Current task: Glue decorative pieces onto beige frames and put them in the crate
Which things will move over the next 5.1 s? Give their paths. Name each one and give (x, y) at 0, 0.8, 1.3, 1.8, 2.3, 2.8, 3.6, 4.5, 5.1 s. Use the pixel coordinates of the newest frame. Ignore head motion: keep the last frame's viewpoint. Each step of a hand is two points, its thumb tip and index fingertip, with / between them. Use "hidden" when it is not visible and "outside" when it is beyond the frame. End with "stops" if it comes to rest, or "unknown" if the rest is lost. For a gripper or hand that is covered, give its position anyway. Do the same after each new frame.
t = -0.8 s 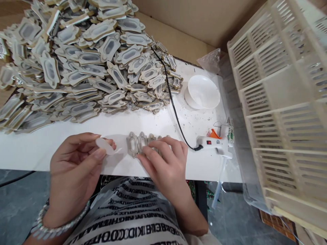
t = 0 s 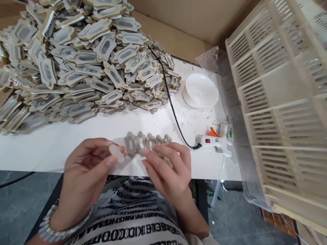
stack of translucent oval inserts: (117, 153) (124, 153) (113, 150) (112, 151) (113, 151) (129, 158) (123, 151) (121, 153) (128, 157)
translucent oval insert: hidden (150, 154) (151, 144) stops
left hand: (121, 156)/(108, 145) (127, 155)/(115, 143) (117, 153)/(104, 142) (115, 154)/(106, 141) (116, 152)/(106, 140) (131, 161)/(123, 150) (126, 153)/(116, 142) (124, 155)/(112, 144) (128, 160)/(125, 147)
right hand: (146, 159)/(142, 155) (160, 159)/(155, 154) (156, 147)/(155, 150) (156, 146)/(152, 149) (150, 156)/(152, 148) (156, 160)/(157, 150) (170, 152)/(166, 154) (164, 148)/(165, 148) (162, 154)/(162, 151)

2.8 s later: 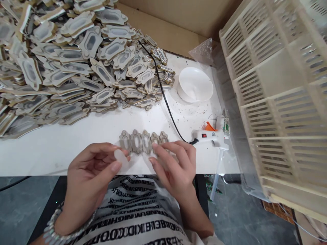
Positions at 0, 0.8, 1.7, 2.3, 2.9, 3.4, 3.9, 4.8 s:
stack of translucent oval inserts: (121, 158) (115, 151) (113, 153) (121, 156) (132, 159) (118, 154) hidden hidden
translucent oval insert: hidden hidden hidden hidden hidden (155, 153) (165, 141) (165, 140)
left hand: (124, 160)/(115, 150) (118, 152)/(107, 142) (116, 155)/(103, 144) (121, 159)/(116, 147) (133, 164)/(129, 153) (119, 155)/(112, 145) (92, 140)/(88, 131) (95, 140)/(90, 129)
right hand: (151, 158)/(151, 148) (164, 149)/(161, 151) (159, 146)/(160, 146) (157, 151)/(157, 148) (137, 165)/(133, 160) (163, 156)/(155, 151) (172, 144)/(167, 139) (163, 150)/(163, 140)

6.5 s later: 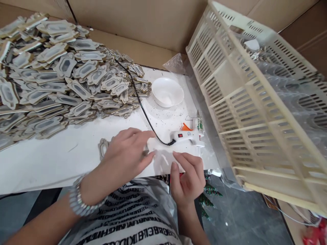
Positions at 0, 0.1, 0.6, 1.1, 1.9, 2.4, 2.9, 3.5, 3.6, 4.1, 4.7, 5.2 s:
white hot glue gun: (188, 136) (188, 136) (194, 134) (218, 136) (202, 109) (179, 113) (178, 107) (185, 117) (176, 124) (167, 136) (169, 136) (171, 137)
beige ornate frame: (103, 149) (103, 149) (103, 149) (103, 149) (103, 152) (126, 137) (148, 116) (129, 108) (125, 107) (121, 109) (118, 109) (117, 109)
left hand: (152, 149)/(154, 136) (165, 146)/(167, 135) (177, 137)/(184, 134) (186, 147)/(185, 145) (106, 159)/(104, 139) (129, 148)/(119, 124) (152, 127)/(141, 105) (132, 110)/(126, 101) (127, 109)/(122, 100) (121, 108)/(119, 103) stops
right hand: (175, 162)/(171, 153) (179, 166)/(177, 157) (166, 192)/(158, 188) (189, 145)/(180, 131) (169, 116)/(167, 108) (150, 124)/(151, 112) (151, 121)/(155, 109) (162, 123)/(163, 126) (160, 127)/(160, 128) (158, 131)/(154, 133) (157, 133)/(154, 134) (158, 133)/(160, 140)

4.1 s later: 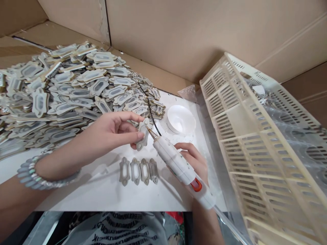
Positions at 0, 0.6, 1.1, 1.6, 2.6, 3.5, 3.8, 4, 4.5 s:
white hot glue gun: (180, 167) (180, 166) (183, 168) (183, 168) (185, 167) (176, 173) stops
beige ornate frame: (143, 134) (142, 135) (141, 136) (141, 137) (141, 137) (137, 130) stops
left hand: (144, 134)/(141, 127) (145, 136)/(143, 128) (146, 138)/(145, 128) (147, 139)/(145, 129) (145, 139)/(144, 129) (140, 129)/(142, 125) stops
right hand: (172, 160)/(169, 163) (170, 161)/(167, 163) (171, 161)/(173, 171) (171, 162)/(169, 169) (172, 163)/(172, 169) (169, 169)/(163, 172) (167, 169)/(160, 170) (167, 169)/(159, 169) (166, 170)/(162, 173)

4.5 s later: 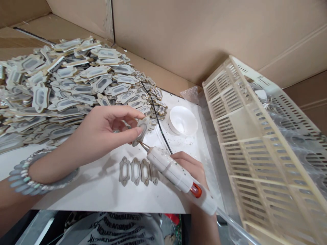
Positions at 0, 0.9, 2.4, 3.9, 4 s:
white hot glue gun: (177, 175) (189, 157) (191, 148) (169, 166) (168, 166)
beige ornate frame: (141, 131) (136, 118) hidden hidden hidden
beige ornate frame: (125, 171) (125, 171) (130, 172) (133, 128) (133, 128)
left hand: (143, 129)/(147, 126) (139, 115)/(136, 108) (129, 164)/(135, 163) (128, 133)/(131, 135) (128, 134)/(130, 135)
right hand: (167, 171)/(164, 174) (175, 157)/(177, 163) (180, 147)/(179, 151) (166, 166)/(163, 164) (166, 166)/(162, 164)

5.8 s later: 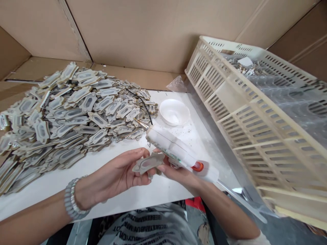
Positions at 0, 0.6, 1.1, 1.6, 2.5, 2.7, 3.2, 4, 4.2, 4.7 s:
white hot glue gun: (175, 150) (171, 158) (168, 164) (167, 164) (168, 161) (167, 156) (179, 140) (198, 126) (196, 124) (192, 137)
beige ornate frame: (149, 163) (124, 134) (115, 130) (114, 132) (114, 131) (113, 131) (82, 81) hidden hidden hidden
left hand: (147, 150)/(150, 157) (124, 139)/(126, 123) (119, 140)/(113, 120) (121, 143)/(114, 123) (119, 140)/(111, 121) (120, 140)/(111, 121) (97, 90)/(67, 73) (131, 136)/(136, 128) (141, 165)/(156, 156) unknown

